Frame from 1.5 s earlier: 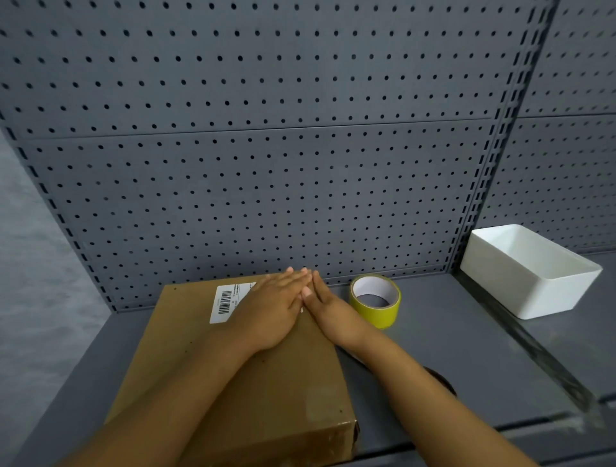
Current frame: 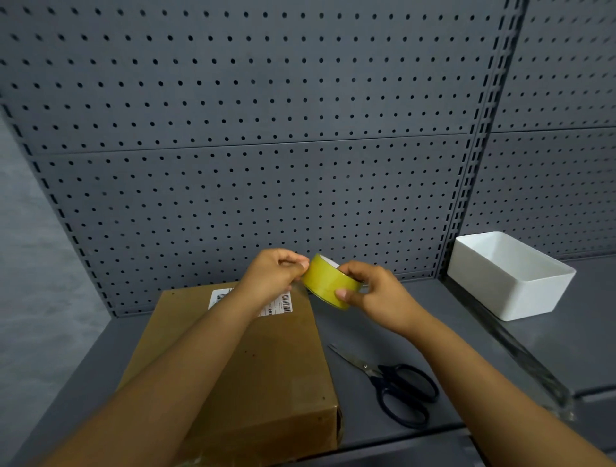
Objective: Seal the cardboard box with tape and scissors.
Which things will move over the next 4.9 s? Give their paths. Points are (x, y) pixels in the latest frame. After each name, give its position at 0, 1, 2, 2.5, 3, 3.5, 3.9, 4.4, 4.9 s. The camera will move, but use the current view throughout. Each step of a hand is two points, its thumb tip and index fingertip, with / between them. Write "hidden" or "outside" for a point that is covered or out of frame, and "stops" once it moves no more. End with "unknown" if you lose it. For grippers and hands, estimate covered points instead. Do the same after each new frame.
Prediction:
yellow tape roll: (330, 281) (316, 276) (319, 277) (334, 264) (311, 272) (325, 294) (329, 304) (331, 316) (337, 318)
left hand: (305, 261)/(309, 259) (285, 263)/(294, 259) (300, 252)/(302, 263) (300, 239)/(296, 246) (276, 253)/(267, 258) (263, 265)/(257, 276) (255, 284)/(249, 294) (240, 303)/(235, 314) (239, 326)/(231, 338)
right hand: (336, 291)/(332, 283) (323, 285)/(318, 278) (312, 265)/(330, 278) (322, 248)/(343, 262) (295, 258)/(321, 272) (289, 275)/(321, 282) (288, 282)/(323, 283) (291, 293)/(326, 296) (287, 308)/(311, 291)

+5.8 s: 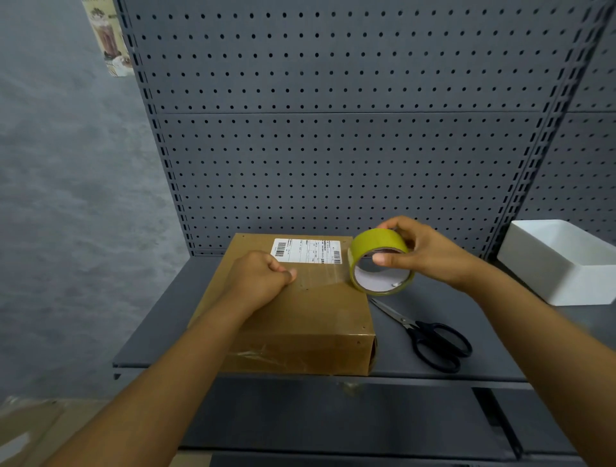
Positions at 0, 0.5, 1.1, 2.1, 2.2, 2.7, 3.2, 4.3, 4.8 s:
yellow tape roll: (380, 262) (372, 263) (371, 263) (369, 264) (365, 263) (367, 264) (367, 263) (368, 249) (371, 253)
left hand: (296, 267)/(287, 277) (292, 269)/(281, 277) (294, 273)/(280, 278) (307, 291)/(313, 268) (309, 292)/(315, 268) (315, 290)/(319, 267) (315, 302)/(323, 276) (356, 310)/(338, 276) (357, 232)/(363, 237)
right hand: (374, 258)/(372, 236) (359, 252)/(354, 235) (352, 248)/(355, 242) (346, 247)/(343, 236) (341, 248)/(340, 234) (351, 255)/(346, 236) (349, 252)/(345, 239) (363, 232)/(351, 216) (363, 245)/(363, 213)

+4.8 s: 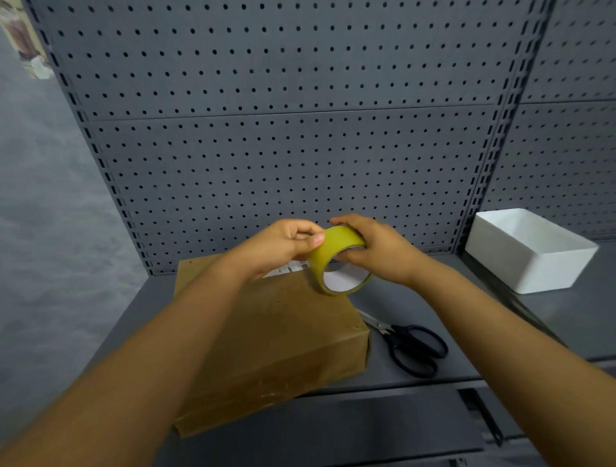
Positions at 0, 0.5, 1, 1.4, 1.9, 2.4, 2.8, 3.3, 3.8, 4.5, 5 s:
yellow tape roll: (340, 260) (345, 260) (343, 263) (343, 263) (345, 261) (345, 261) (344, 261) (348, 262) (373, 236) (358, 248) (370, 262)
black-handled scissors: (402, 341) (403, 342) (402, 338) (407, 358) (351, 370) (319, 345) (318, 340) (332, 340) (374, 325) (406, 334) (419, 338)
left hand: (323, 239)/(331, 244) (321, 237)/(330, 249) (326, 234)/(334, 249) (329, 232)/(335, 238) (328, 234)/(330, 236) (328, 235)/(330, 236) (326, 235)/(329, 235) (332, 236)/(336, 237) (351, 214)/(355, 215) (354, 230)/(358, 229) (367, 254)/(369, 258)
right hand: (331, 253)/(329, 218) (404, 351)/(408, 325) (408, 349)/(416, 325) (388, 351)/(417, 346) (344, 366)/(366, 351) (319, 336)/(355, 322) (323, 334)/(351, 319) (327, 340)/(363, 326) (368, 322)/(400, 317) (409, 345)/(422, 327) (378, 263)/(381, 238)

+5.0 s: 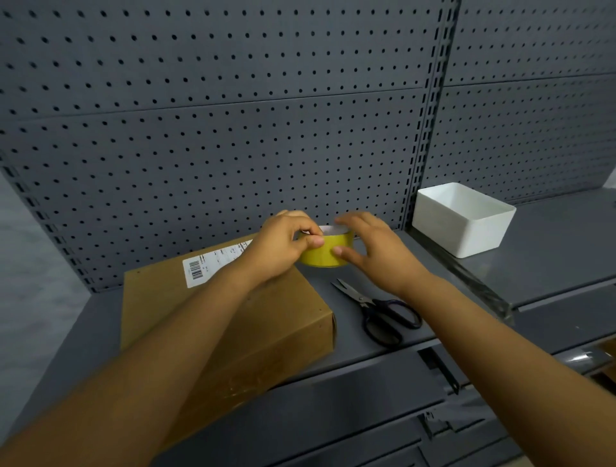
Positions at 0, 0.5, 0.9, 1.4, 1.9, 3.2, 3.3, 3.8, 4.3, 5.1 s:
brown cardboard box: (226, 329) (229, 327) (233, 323) (232, 318) (226, 320) (226, 320) (226, 320) (226, 320) (226, 320) (233, 318)
yellow tape roll: (326, 246) (351, 256) stops
left hand: (323, 239)/(324, 242) (239, 259)/(226, 247) (237, 265)/(233, 247) (244, 294)/(239, 267) (251, 302)/(247, 271) (250, 304)/(244, 269) (249, 303)/(250, 274) (248, 305)/(253, 273) (250, 301)/(257, 276) (173, 263)/(151, 290)
right hand: (334, 246)/(334, 221) (353, 259)/(356, 249) (358, 263)/(358, 255) (252, 299)/(253, 269) (243, 301)/(249, 273) (247, 311)/(250, 271) (249, 307)/(252, 275) (255, 318)/(252, 285) (257, 310)/(259, 275) (305, 295)/(330, 286)

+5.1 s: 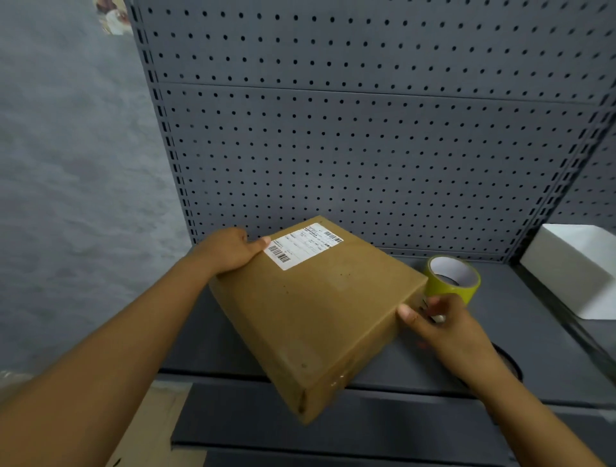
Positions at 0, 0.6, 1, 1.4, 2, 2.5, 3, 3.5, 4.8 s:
brown cardboard box: (316, 306) (300, 301) (303, 289) (304, 287) (311, 290) stops
yellow tape roll: (451, 280) (451, 280) (451, 280) (444, 280) (416, 252) (378, 251) (371, 241) (349, 248) (352, 249)
left hand: (271, 237)/(247, 257) (266, 262)/(241, 242) (269, 254)/(243, 233) (273, 251)/(250, 229) (287, 241)/(286, 228) (349, 223)/(363, 223) (340, 222)/(353, 221) (330, 203)/(338, 222) (344, 246)/(340, 220)
right hand: (397, 307)/(421, 305) (356, 273)/(360, 253) (359, 253)/(367, 241) (449, 300)/(437, 271) (429, 250)/(418, 242) (393, 248)/(380, 240) (379, 235)/(368, 226) (359, 245)/(348, 236) (345, 263)/(345, 253)

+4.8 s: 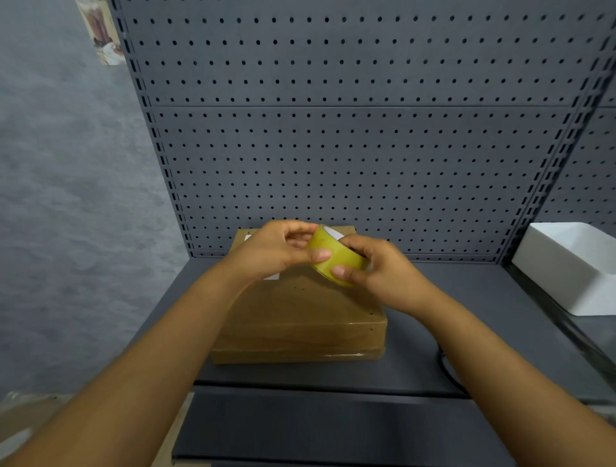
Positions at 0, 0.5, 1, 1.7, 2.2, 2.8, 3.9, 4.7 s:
left hand: (329, 252)/(325, 227) (331, 245)/(318, 227) (331, 248)/(316, 224) (304, 239)/(305, 238) (301, 239)/(306, 250) (314, 227)/(309, 242) (300, 212)/(298, 232) (315, 217)/(310, 224)
right hand: (330, 269)/(329, 258) (332, 265)/(330, 254) (333, 267)/(332, 254) (335, 270)/(333, 259) (332, 273)/(330, 265) (333, 270)/(335, 262) (330, 261)/(334, 256) (332, 259)/(342, 263)

